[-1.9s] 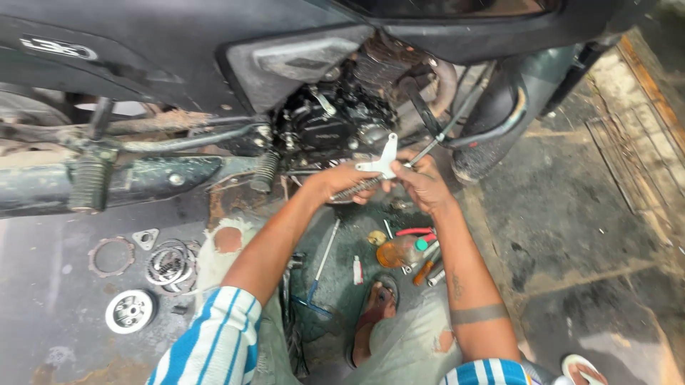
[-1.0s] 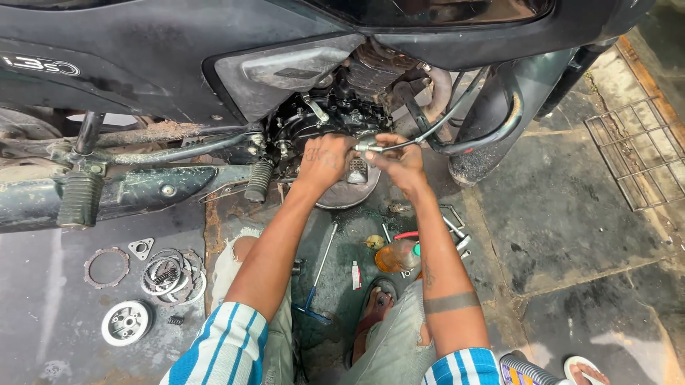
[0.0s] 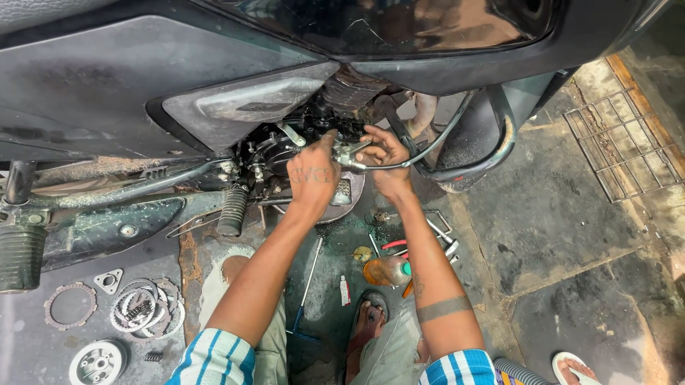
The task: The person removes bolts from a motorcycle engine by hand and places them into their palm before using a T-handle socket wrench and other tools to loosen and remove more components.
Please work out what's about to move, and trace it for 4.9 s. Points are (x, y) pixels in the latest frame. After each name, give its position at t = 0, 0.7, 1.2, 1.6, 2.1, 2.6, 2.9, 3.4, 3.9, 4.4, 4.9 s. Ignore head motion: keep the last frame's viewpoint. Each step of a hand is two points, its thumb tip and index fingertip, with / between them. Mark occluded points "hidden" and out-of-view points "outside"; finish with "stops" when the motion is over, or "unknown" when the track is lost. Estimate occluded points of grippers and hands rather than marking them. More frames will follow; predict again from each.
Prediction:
black clutch cable with metal adjuster: (396, 166) (387, 173) (395, 176) (399, 174) (401, 176) (430, 148) (460, 123) (431, 161) (432, 140) (430, 132) (393, 184)
silver cable bracket: (347, 156) (339, 186) (350, 187) (350, 172) (356, 198) (388, 128) (428, 104) (416, 110) (406, 115) (397, 119) (353, 206)
left hand: (329, 160)/(333, 131) (327, 191)/(328, 178) (350, 210)/(345, 188) (355, 187)/(343, 173) (352, 188)/(342, 177) (388, 139)/(378, 116) (427, 115)/(408, 104) (421, 143)/(416, 139) (422, 141)/(423, 137) (407, 131)/(404, 124) (338, 214)/(322, 193)
right hand: (356, 161)/(364, 129) (361, 175)/(358, 154) (356, 188)/(354, 169) (356, 173)/(357, 155) (353, 187)/(350, 174) (419, 187)/(426, 182) (431, 167)/(449, 140) (426, 166)/(435, 137) (398, 169)/(401, 166) (392, 181)/(390, 183) (356, 204)/(357, 185)

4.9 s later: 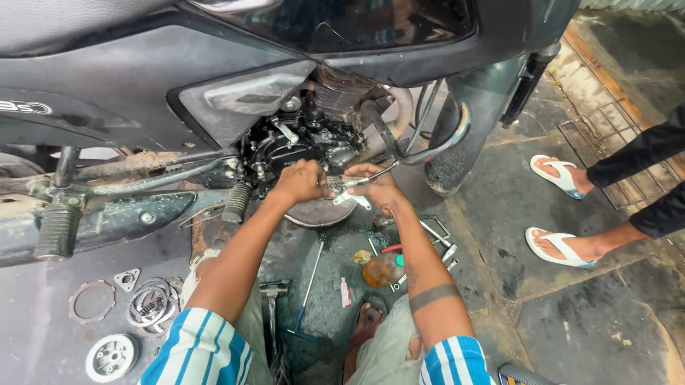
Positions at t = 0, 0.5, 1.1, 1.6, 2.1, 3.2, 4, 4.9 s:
black clutch cable with metal adjuster: (381, 171) (395, 175) (415, 131) (419, 130) (394, 127) (394, 114) (373, 152) (369, 154)
silver cable bracket: (347, 196) (355, 191) (421, 133) hidden hidden (386, 123) (322, 149) (329, 144)
handful of silver bolts: hidden hidden (359, 146) (375, 134) hidden (382, 139) (306, 160) hidden
left hand: (332, 201)/(319, 184) (346, 184)/(335, 177) (380, 137)/(374, 140) (390, 135)/(389, 139) (382, 115)/(385, 125) (393, 131)/(393, 137) (325, 155)/(329, 160) (315, 144)/(307, 132)
right hand: (350, 193)/(351, 176) (356, 184)/(352, 172) (412, 138)/(412, 130) (390, 123)/(390, 112) (406, 117)/(395, 118) (406, 118)/(389, 132) (334, 152)/(334, 140) (347, 156)/(338, 143)

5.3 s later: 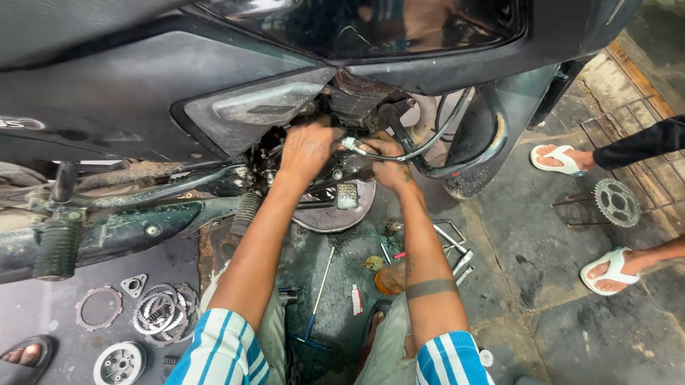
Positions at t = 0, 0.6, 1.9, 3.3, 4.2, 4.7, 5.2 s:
black clutch cable with metal adjuster: (390, 158) (388, 152) (404, 148) (394, 145) (421, 148) stops
left hand: (339, 143)/(338, 132) (335, 137)/(334, 133) (361, 133)/(356, 128) (360, 139)/(349, 122) (369, 138)/(364, 139) (354, 128)/(357, 103) (344, 131)/(354, 102)
right hand: (364, 155)/(357, 141) (370, 153)/(372, 141) (368, 143)/(369, 135) (361, 144)/(363, 138) (374, 140)/(373, 148) (371, 144)/(371, 145) (369, 145)/(369, 148)

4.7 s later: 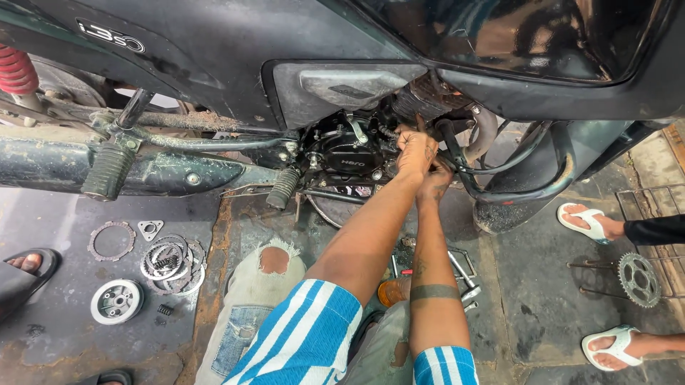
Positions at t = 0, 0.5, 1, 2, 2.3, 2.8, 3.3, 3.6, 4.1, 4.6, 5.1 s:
black clutch cable with metal adjuster: (471, 170) (470, 171) (465, 168) (458, 167) (448, 173) (440, 171) (440, 171) (440, 171) (438, 173) (443, 171) (440, 162)
handful of silver bolts: hidden (406, 143) hidden hidden hidden (367, 187) (364, 186) (369, 188) hidden hidden hidden
long silver bolt: hidden hidden hidden hidden hidden hidden hidden hidden (414, 175) (412, 166) (409, 156)
left hand: (408, 136)/(417, 112) (400, 134)/(416, 111) (408, 147)/(406, 143) (408, 156)/(416, 147) (404, 152)/(405, 152) (364, 152)/(378, 167) (355, 153)/(380, 169) (366, 158)/(387, 174) (390, 165)/(391, 141) (396, 147)/(400, 140) (392, 145)/(402, 136)
right hand: (420, 155)/(418, 157) (417, 156)/(415, 159) (422, 154)/(422, 154) (399, 178)/(402, 175) (398, 191)/(403, 189) (386, 196)/(384, 190) (380, 200)/(376, 185) (375, 203)/(374, 186) (413, 186)/(414, 180) (414, 170)/(421, 159) (405, 167)/(405, 162)

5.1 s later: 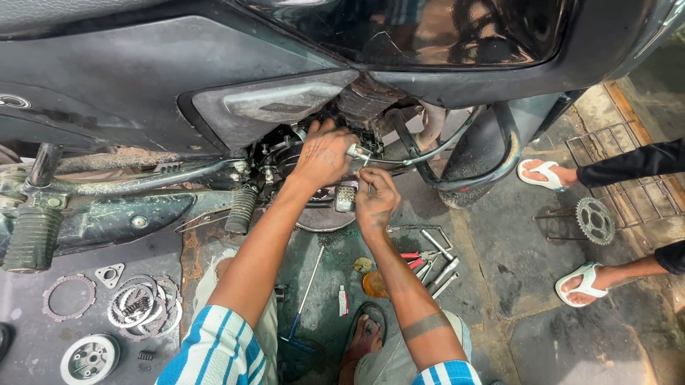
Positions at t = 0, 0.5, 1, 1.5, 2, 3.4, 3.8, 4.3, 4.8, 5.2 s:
black clutch cable with metal adjuster: (398, 161) (400, 163) (407, 176) (409, 176) (401, 175) (405, 169) (405, 169) (405, 169) (411, 178) (406, 175)
silver cable bracket: (354, 153) (355, 154) (369, 169) (370, 170) (360, 167) (365, 150) (365, 150) (365, 150) (367, 158) (365, 153)
left hand: (346, 155)/(355, 144) (349, 159)/(359, 150) (365, 164)/(363, 157) (363, 160)/(363, 155) (347, 162)/(349, 159) (334, 171)/(340, 164) (340, 178)/(350, 173) (333, 171)/(338, 160) (359, 151)/(356, 139) (369, 166)/(359, 150)
right hand: (364, 174)/(363, 169) (371, 169)/(379, 162) (378, 180)/(379, 161) (376, 173)/(374, 158) (375, 163)/(378, 159) (368, 164)/(372, 161) (340, 196)/(344, 180) (349, 178)/(350, 173) (344, 167)/(349, 163) (342, 170)/(343, 173)

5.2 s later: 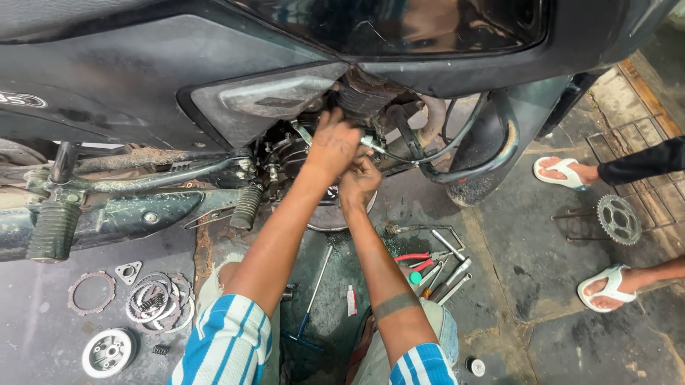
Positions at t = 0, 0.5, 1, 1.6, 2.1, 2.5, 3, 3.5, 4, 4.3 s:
right hand: (345, 160)/(346, 163) (340, 153)/(344, 149) (339, 151)/(345, 149) (348, 149)/(351, 148) (346, 149)/(349, 150) (342, 149)/(349, 146) (345, 147)/(346, 154) (351, 145)/(354, 150) (352, 154)/(352, 155) (349, 155)/(352, 158)

